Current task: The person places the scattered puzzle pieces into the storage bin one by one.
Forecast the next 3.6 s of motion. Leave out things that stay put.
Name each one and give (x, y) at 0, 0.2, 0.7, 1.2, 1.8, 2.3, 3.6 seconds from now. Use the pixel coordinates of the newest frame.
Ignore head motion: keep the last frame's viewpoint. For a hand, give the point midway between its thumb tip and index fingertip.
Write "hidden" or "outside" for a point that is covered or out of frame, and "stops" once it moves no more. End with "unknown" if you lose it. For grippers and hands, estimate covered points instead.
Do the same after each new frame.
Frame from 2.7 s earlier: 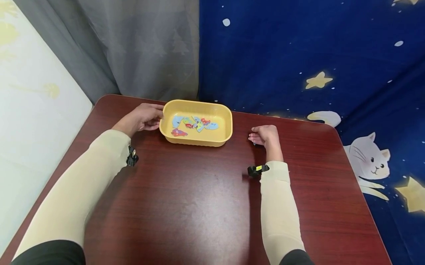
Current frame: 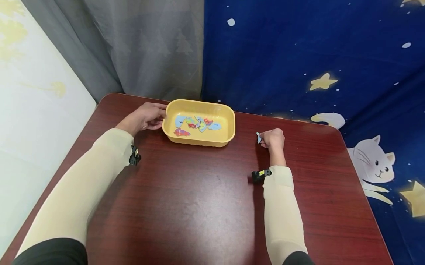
light blue puzzle piece: (259, 138) (259, 133) (255, 121) (243, 115) (226, 116) (215, 118) hidden
right hand: (257, 136) (258, 131) (254, 119) (243, 112) (225, 114) (214, 115) unknown

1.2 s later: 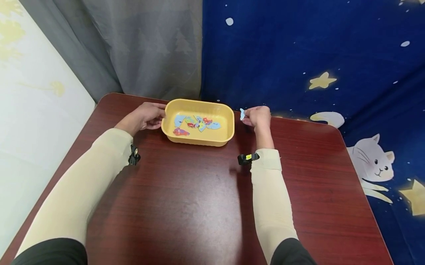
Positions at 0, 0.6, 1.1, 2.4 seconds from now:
light blue puzzle piece: (242, 114) (225, 116) (214, 117) hidden
right hand: (242, 111) (224, 113) (213, 115) unknown

